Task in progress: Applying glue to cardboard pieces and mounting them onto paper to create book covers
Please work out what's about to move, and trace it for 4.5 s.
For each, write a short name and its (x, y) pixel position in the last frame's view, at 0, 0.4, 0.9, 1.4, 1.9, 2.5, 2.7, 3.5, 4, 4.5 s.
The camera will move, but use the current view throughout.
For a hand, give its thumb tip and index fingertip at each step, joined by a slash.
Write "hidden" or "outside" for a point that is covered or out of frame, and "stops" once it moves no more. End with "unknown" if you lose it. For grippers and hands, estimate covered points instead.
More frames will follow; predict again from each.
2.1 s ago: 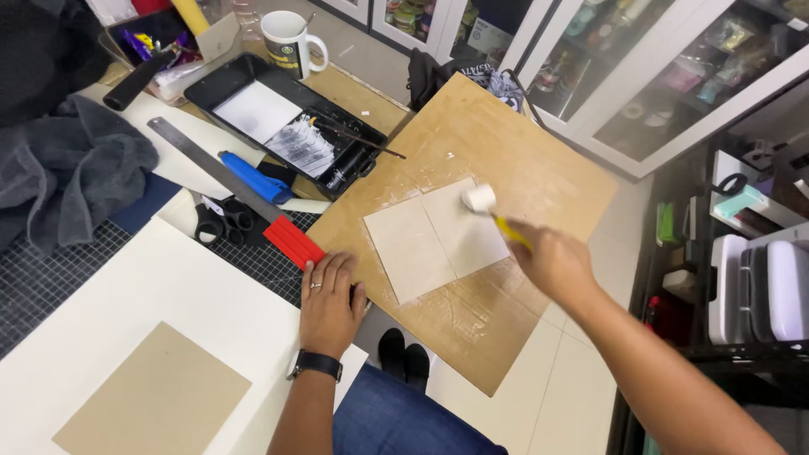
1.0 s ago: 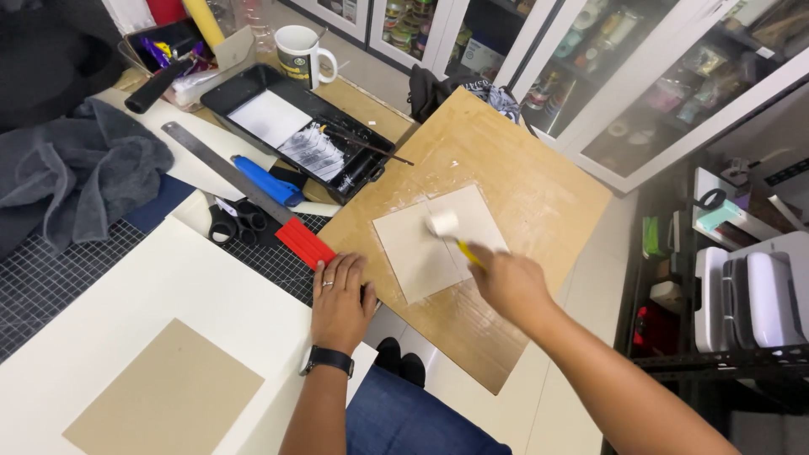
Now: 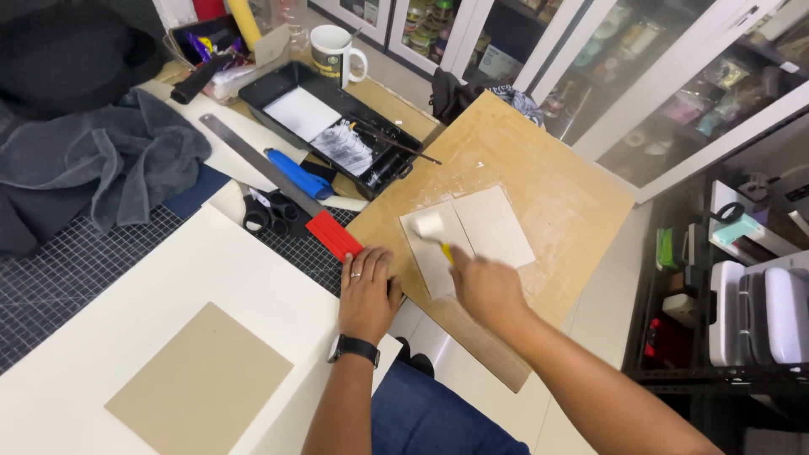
glue roller with yellow handle: (441, 244) (428, 230) (430, 204) (361, 162) stops
small cardboard rectangle: (432, 257) (432, 257) (432, 257) (432, 257) (439, 254) (441, 255) (440, 269) (458, 273) (396, 303) (278, 313)
left hand: (395, 280)/(390, 255) (394, 280)/(389, 255) (393, 278)/(387, 251) (389, 282)/(382, 249) (415, 228)/(420, 201) (412, 215)/(409, 192) (397, 229)/(395, 208) (448, 316)/(507, 213) (423, 351)/(339, 224) (178, 340)/(138, 303)
right hand: (454, 275)/(454, 255) (443, 253)/(441, 237) (451, 230)/(446, 209) (416, 182)/(418, 160) (465, 324)/(458, 298) (456, 308)/(468, 294) (465, 320)/(477, 299) (502, 288)/(508, 301) (412, 372)/(398, 284) (276, 366)/(274, 290)

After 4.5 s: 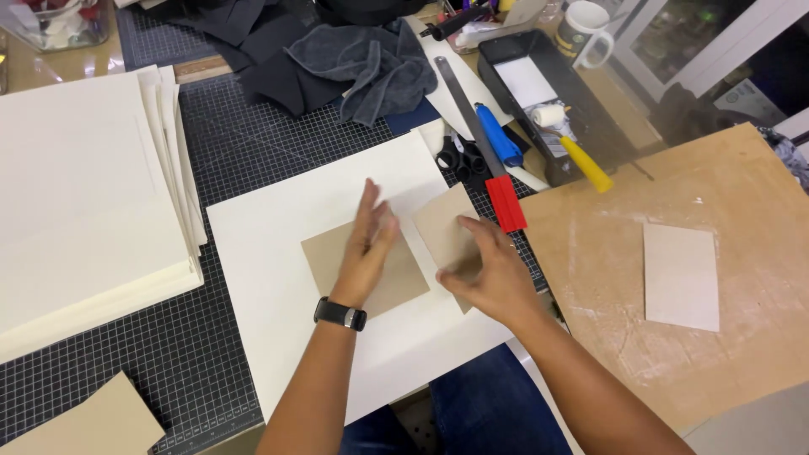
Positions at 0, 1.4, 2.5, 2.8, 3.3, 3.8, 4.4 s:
small cardboard rectangle: (449, 240) (431, 230) (431, 230) (432, 232) (439, 234) stops
left hand: (394, 216)/(369, 179) (389, 236)/(396, 219) (388, 234)/(395, 218) (388, 235)/(394, 218) (409, 236)/(396, 213) (421, 256)/(394, 214) (423, 257)/(407, 216)
right hand: (439, 278)/(463, 218) (409, 250)/(440, 211) (411, 251)/(436, 212) (411, 253)/(436, 213) (438, 239)/(444, 209) (471, 219)/(464, 201) (464, 226)/(454, 203)

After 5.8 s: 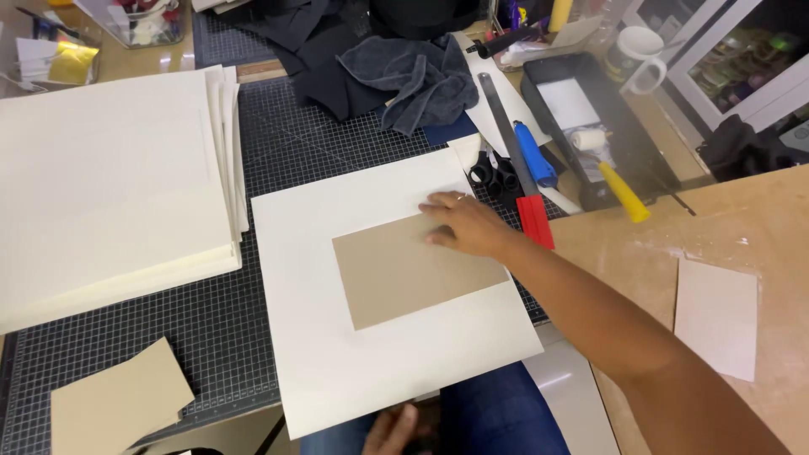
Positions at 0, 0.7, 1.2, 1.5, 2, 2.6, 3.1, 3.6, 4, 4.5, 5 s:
small cardboard rectangle: (465, 255) (320, 422) (291, 244) (293, 274) stops
small cardboard rectangle: (718, 316) (718, 316) (718, 316) (718, 316) (709, 317) (683, 323) (565, 318) (480, 253) (448, 245) (446, 254) (444, 253)
large white paper sheet with mounted cardboard panel: (389, 281) (333, 330) (367, 259) (369, 268) stops
left hand: (412, 410)/(416, 402) (238, 266)/(212, 280) (387, 155)/(383, 123) (613, 277)/(615, 255) (732, 345)/(655, 279) (739, 380)/(613, 280) (588, 365)/(497, 282) (424, 248)/(402, 212) (359, 240)/(355, 221) (398, 253)/(406, 236) (401, 254)/(412, 237)
right hand: (428, 239)/(420, 207) (418, 386)/(414, 359) (440, 380)/(443, 333) (706, 320)/(727, 307) (760, 339)/(748, 341) (738, 352)/(723, 327) (603, 325)/(566, 290) (470, 262)/(488, 221) (422, 258)/(455, 220) (418, 268)/(453, 232) (416, 264)/(451, 231)

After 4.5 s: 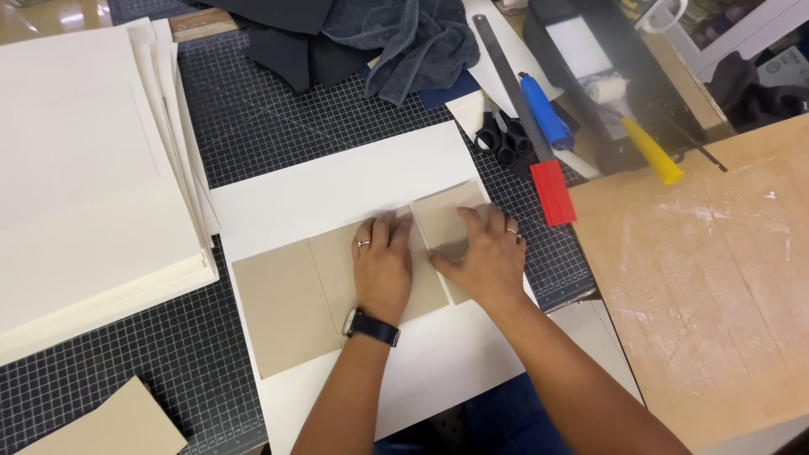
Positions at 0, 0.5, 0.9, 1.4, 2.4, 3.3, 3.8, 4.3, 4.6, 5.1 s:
left hand: (402, 241)/(409, 221) (406, 242)/(416, 221) (405, 242)/(416, 221) (406, 240)/(416, 221) (405, 241)/(415, 222) (446, 288)/(425, 220) (450, 292)/(431, 222) (451, 304)/(433, 224) (453, 303)/(432, 223) (420, 384)/(442, 342)
right hand: (429, 258)/(463, 211) (425, 253)/(461, 211) (424, 253)/(460, 211) (425, 256)/(458, 212) (437, 261)/(456, 212) (499, 238)/(494, 213) (490, 269)/(479, 218) (496, 280)/(468, 202) (502, 280)/(472, 207) (501, 274)/(468, 198)

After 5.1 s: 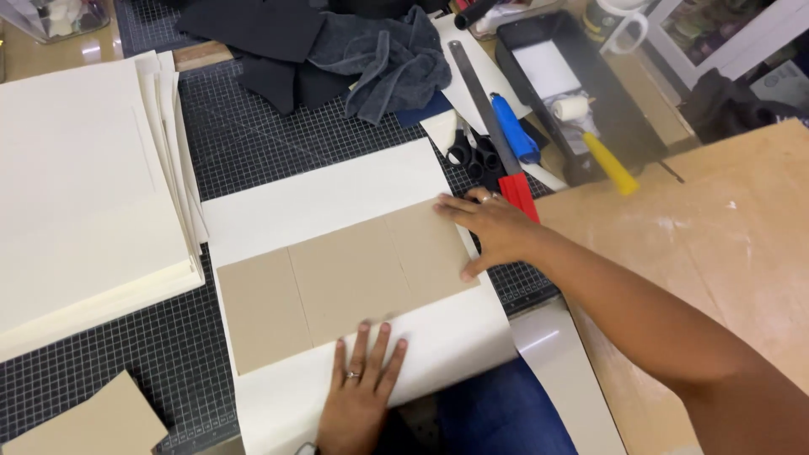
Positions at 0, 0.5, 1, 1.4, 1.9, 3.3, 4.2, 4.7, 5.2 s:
small cardboard rectangle: (264, 310) (260, 295) (277, 342) (281, 376) hidden hidden hidden hidden hidden
small cardboard rectangle: (434, 253) (432, 256) (444, 272) (449, 299) hidden hidden hidden hidden hidden
large white paper sheet with mounted cardboard panel: (354, 288) (353, 276) (362, 292) (372, 311) (309, 243) (345, 260) stops
red plastic squeegee: (517, 196) (513, 192) (439, 322) (415, 369) outside (459, 248) (414, 308) (385, 328) (326, 288)
left hand: (385, 381)/(404, 341) (259, 427)/(285, 385) (300, 448)/(302, 434) outside outside/(114, 437) (413, 383)/(414, 330) (370, 274)/(363, 240) (348, 268)/(344, 234) (320, 278)/(319, 244)
right hand: (468, 278)/(436, 207) (499, 189)/(525, 162) (479, 326)/(408, 331) (429, 372)/(438, 377) (379, 85)/outside (465, 249)/(454, 227) (433, 310)/(414, 303) (401, 330)/(387, 323) (349, 289)/(331, 281)

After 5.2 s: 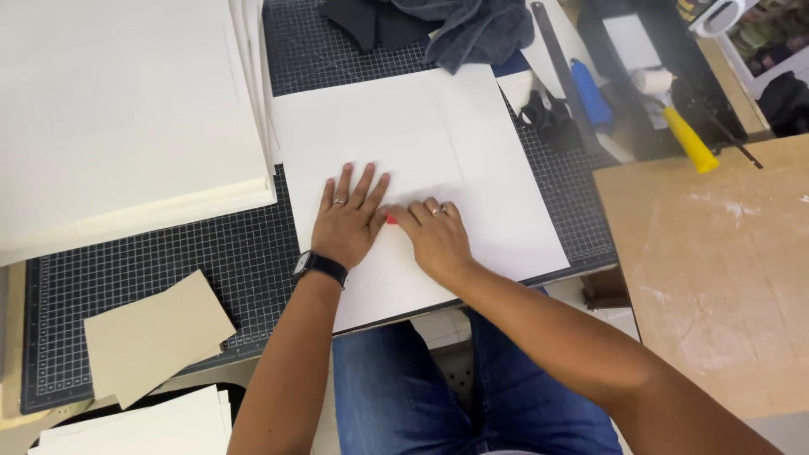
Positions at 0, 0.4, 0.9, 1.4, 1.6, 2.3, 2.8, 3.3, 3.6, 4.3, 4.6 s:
red plastic squeegee: (393, 219) (376, 216) (393, 304) (516, 257) (466, 252) (503, 246) (477, 196) (454, 232) (409, 94) (384, 119) (367, 99)
left hand: (388, 209)/(388, 179) (372, 208)/(373, 177) (376, 212)/(368, 180) (388, 213)/(373, 181) (422, 206)/(405, 174) (446, 194)/(428, 162) (448, 193)/(431, 162) (407, 152)/(386, 124) (413, 171)/(395, 140) (407, 189)/(389, 153) (406, 194)/(389, 158)
right hand: (412, 225)/(394, 217) (398, 227)/(381, 219) (409, 313)/(395, 301) (530, 262)/(517, 251) (482, 258)/(469, 247) (499, 255)/(503, 237) (472, 201)/(487, 202) (472, 231)/(464, 230) (424, 96)/(417, 92) (408, 119)/(387, 115) (393, 100)/(376, 92)

